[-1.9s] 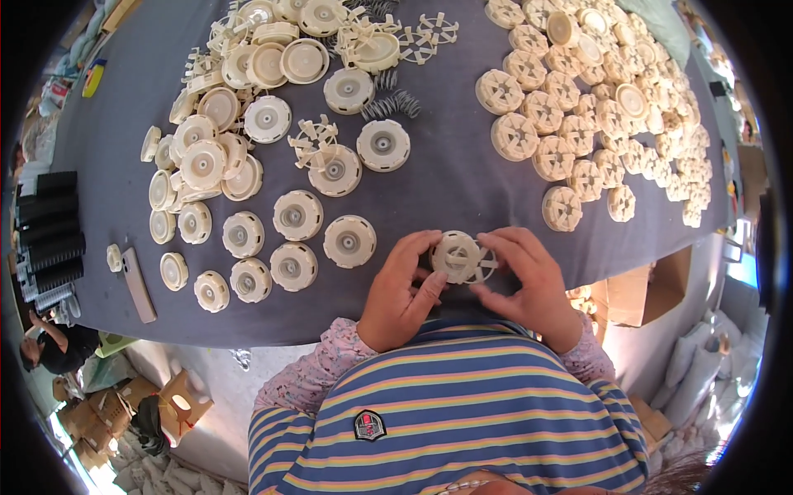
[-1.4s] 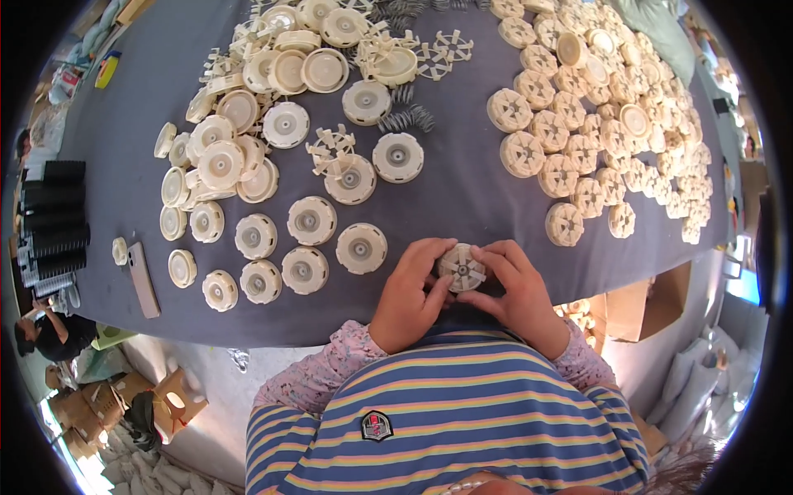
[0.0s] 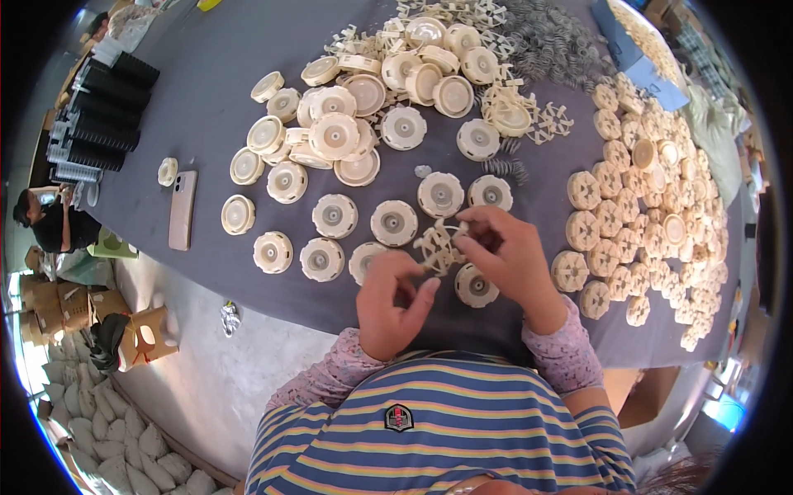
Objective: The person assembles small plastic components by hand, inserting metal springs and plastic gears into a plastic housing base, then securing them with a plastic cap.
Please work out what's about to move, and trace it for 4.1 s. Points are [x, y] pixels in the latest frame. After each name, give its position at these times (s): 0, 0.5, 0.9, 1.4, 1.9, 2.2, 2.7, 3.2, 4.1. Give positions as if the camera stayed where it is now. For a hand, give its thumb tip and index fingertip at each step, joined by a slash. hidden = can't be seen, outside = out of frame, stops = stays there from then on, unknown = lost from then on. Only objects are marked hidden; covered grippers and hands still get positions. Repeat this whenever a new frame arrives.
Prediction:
cream plastic housing base: [476, 286] [476, 286] [476, 286] [476, 286] [476, 286] [476, 286] [476, 286] [480, 286] [537, 310]
spoked plastic gear: [444, 243] [491, 257] [519, 280] [522, 265] [558, 209] [555, 229] [512, 305] [481, 287] [537, 310]
spoked plastic gear: [434, 251] [475, 258] [486, 249] [494, 235] [523, 269] [510, 231] [454, 307] [454, 307] [548, 230]
left hand: [443, 289]/[429, 271] [469, 271]/[471, 236] [472, 259]/[477, 225] [479, 255]/[477, 218] [499, 272]/[509, 219] [477, 243]/[493, 212] [453, 310]/[447, 269] [469, 308]/[458, 260] [496, 272]/[498, 239]
right hand: [458, 247]/[461, 222] [509, 271]/[513, 250] [542, 257]/[526, 244] [550, 260]/[544, 238] [576, 216]/[569, 212] [572, 225]/[564, 225] [511, 327]/[524, 281] [492, 317]/[492, 272] [560, 230]/[554, 225]

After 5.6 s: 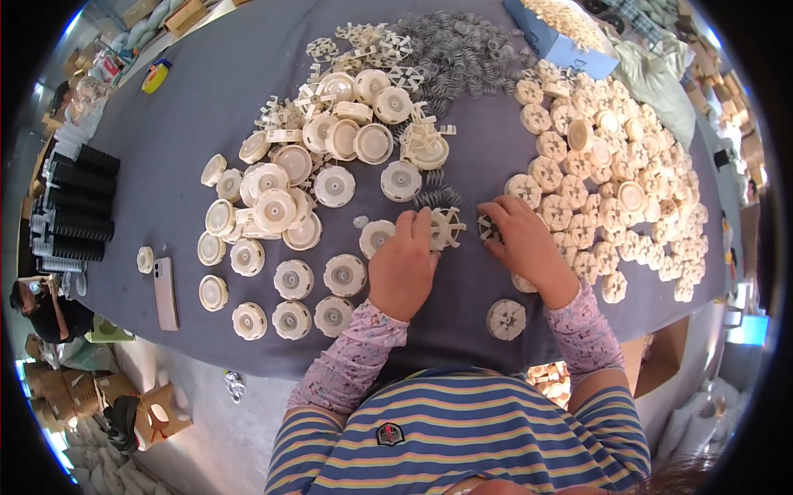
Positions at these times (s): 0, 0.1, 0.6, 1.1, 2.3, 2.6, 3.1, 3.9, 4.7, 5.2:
cream plastic housing base: [429, 231] [433, 234] [434, 294] [430, 307] [424, 300] [465, 309] stops
cream plastic housing base: [377, 239] [377, 239] [377, 239] [377, 239] [377, 239] [381, 252] [410, 269] [418, 276] [491, 258] [491, 258]
cream plastic housing base: [344, 275] [344, 275] [344, 275] [344, 275] [344, 275] [344, 275] [344, 275] [344, 275] [346, 274] [426, 287]
spoked plastic gear: [489, 229] [490, 236] [467, 273] [479, 277] [431, 306] [472, 315] stops
spoked plastic gear: [446, 228] [450, 226] [453, 240] [453, 240] [453, 240] [455, 243] [466, 251] [423, 279] [497, 261] [497, 261]
left hand: [437, 259]/[424, 213] [436, 262]/[425, 220] [431, 324]/[422, 277] [427, 340]/[423, 290] [425, 325]/[419, 286] [402, 285]/[379, 241] [421, 298]/[411, 261] [412, 298]/[397, 264] [376, 302]/[349, 260] [430, 312]/[423, 266]
right hand: [491, 236]/[484, 204] [495, 236]/[487, 207] [489, 299]/[488, 271] [487, 303]/[481, 258] [447, 334]/[438, 294] [470, 280]/[467, 242] [480, 257]/[478, 225] [442, 305]/[423, 262] [485, 234]/[483, 190] [462, 156]/[452, 137]

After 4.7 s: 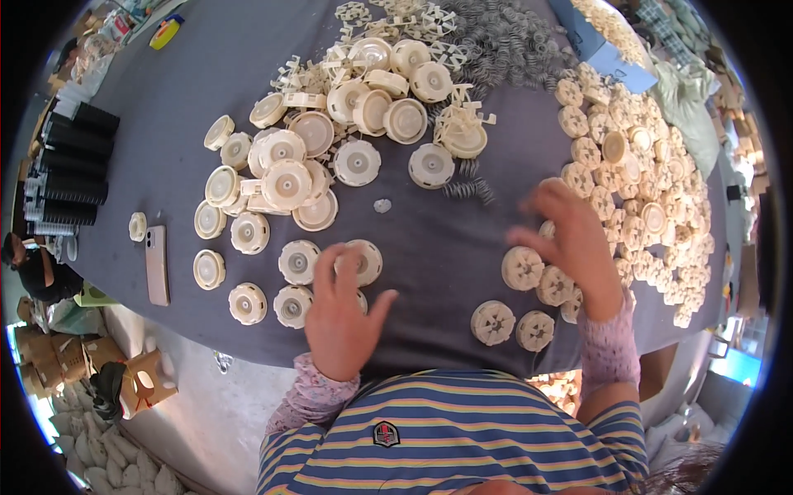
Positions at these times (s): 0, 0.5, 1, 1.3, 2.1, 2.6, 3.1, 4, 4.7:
cream plastic housing base: [361, 262] [445, 284] [443, 291] [439, 290] [441, 291] [463, 323] stops
cream plastic housing base: [343, 305] [343, 305] [343, 305] [343, 305] [343, 305] [340, 300] [416, 287] [429, 283] [428, 277]
spoked plastic gear: hidden [492, 156] [507, 196] [479, 274] [441, 291] [463, 323] stops
spoked plastic gear: hidden [466, 204] [476, 236] [476, 236] [476, 236] [476, 236] [551, 156] hidden hidden
spoked plastic gear: hidden [454, 187] [442, 207] [442, 207] [442, 207] [442, 207] [442, 207] [465, 252] [428, 277]
left hand: [391, 296]/[366, 248] [445, 311]/[445, 262] [443, 322]/[442, 270] [439, 322]/[427, 272] [434, 311]/[422, 273] [388, 338]/[379, 290] [418, 317]/[418, 271] [429, 313]/[423, 259] [428, 302]/[411, 257]
right hand: [514, 237]/[519, 190] [502, 150]/[493, 128] [511, 224]/[509, 180] [485, 300]/[479, 247] [463, 315]/[440, 275] [485, 295]/[477, 256] [574, 159]/[572, 155] [481, 280]/[465, 222] [456, 299]/[432, 261]

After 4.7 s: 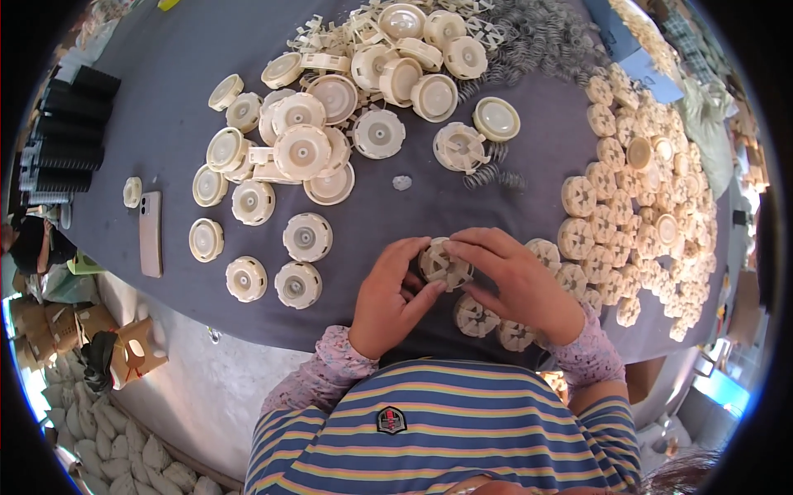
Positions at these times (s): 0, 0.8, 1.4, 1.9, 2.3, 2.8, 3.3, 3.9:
cream plastic housing base: [445, 264] [505, 272] stops
cream plastic housing base: [458, 146] [458, 147] [423, 248] [420, 253] [432, 248] [459, 252] stops
spoked plastic gear: [445, 264] [502, 272] [502, 272] [502, 272] [502, 272] [502, 272] hidden hidden
spoked plastic gear: [467, 150] [470, 151] [479, 214] [546, 145] hidden hidden hidden hidden
metal coil spring: hidden hidden hidden [513, 178] [513, 178] [495, 211] [471, 271] hidden
left hand: [441, 289]/[427, 240] [456, 179]/[452, 125] [420, 277]/[414, 217] [419, 283]/[411, 239] [428, 279]/[420, 235] [486, 249]/[486, 191] [474, 273]/[481, 258] [421, 239]/[419, 210]
right hand: [471, 289]/[451, 247] [488, 184]/[492, 155] [491, 215]/[488, 209] [567, 154]/[568, 145] [572, 124]/[573, 106] [490, 237]/[494, 201] [493, 279]/[491, 255] [476, 292]/[473, 270]

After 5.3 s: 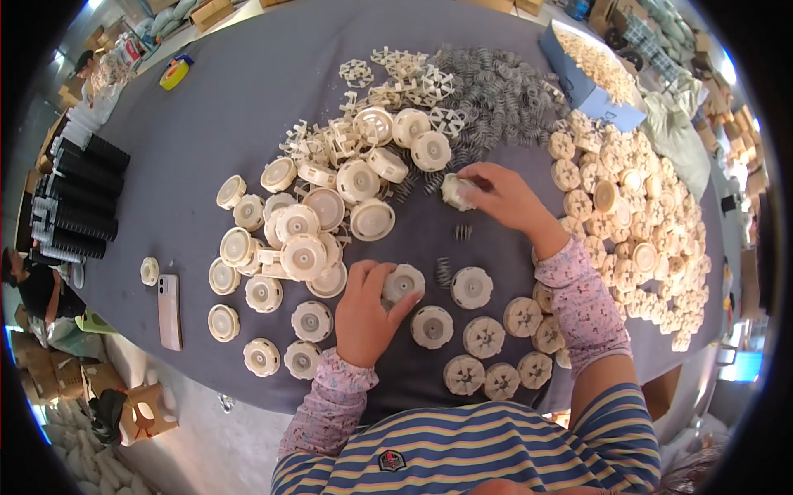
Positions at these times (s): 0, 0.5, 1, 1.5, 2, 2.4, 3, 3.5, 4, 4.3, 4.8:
cream plastic housing base: [403, 286] [402, 304] [409, 312] stops
cream plastic housing base: [372, 219] [372, 219] [378, 218] [396, 262] [410, 271] stops
assembled cream housing with gear: [457, 192] [522, 230] [522, 230] [522, 230] [522, 230] [522, 230] [522, 230] [522, 230] [522, 230] [515, 230] [530, 218]
tangled bunch of metal springs: hidden hidden hidden hidden hidden [399, 290] [440, 324] [443, 323] [387, 293] [382, 300] [368, 285]
left hand: [415, 296]/[393, 270] [394, 307]/[382, 291] [386, 235]/[374, 197] [407, 287]/[391, 250] [393, 274]/[392, 271] [408, 288]/[407, 263] [435, 341]/[438, 323] [449, 335]/[446, 310] [396, 289]/[401, 281] [393, 296]/[399, 288] [383, 279]/[386, 272]
right hand: [464, 195]/[464, 178] [531, 191]/[539, 194] [542, 244]/[541, 216] [466, 233]/[461, 221] [413, 216]/[400, 206] [417, 297]/[399, 268] [461, 341]/[458, 320] [464, 336]/[463, 308] [479, 307]/[474, 288] [497, 285]/[516, 226] [449, 289]/[444, 258]

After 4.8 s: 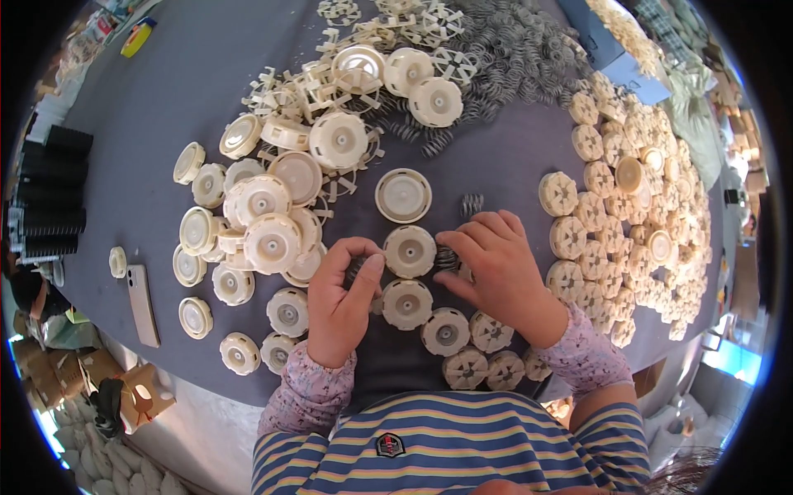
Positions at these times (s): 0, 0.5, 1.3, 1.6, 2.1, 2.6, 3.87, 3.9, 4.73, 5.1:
cream plastic housing base: [435, 101] [435, 101] [446, 98] [507, 179] [456, 213] stops
tangled bunch of metal springs: [357, 270] [374, 268] [378, 258] [372, 259] [415, 288] [422, 298] [420, 282] [423, 285] [424, 300] [406, 342]
left hand: [376, 263]/[379, 253] [386, 266]/[400, 262] [384, 263]/[395, 250] [384, 264]/[390, 243] [423, 296]/[419, 274] [428, 310]/[425, 272] [422, 295]/[431, 268] [426, 296]/[431, 266] [429, 315]/[434, 283] [429, 323]/[442, 300]
right hand: [454, 272]/[449, 236] [425, 218]/[391, 190] [449, 123]/[456, 71] [508, 195]/[514, 149] [454, 292]/[449, 265] [455, 313]/[446, 280] [457, 258]/[450, 233] [448, 274]/[438, 250] [452, 316]/[448, 288] [458, 297]/[463, 270]

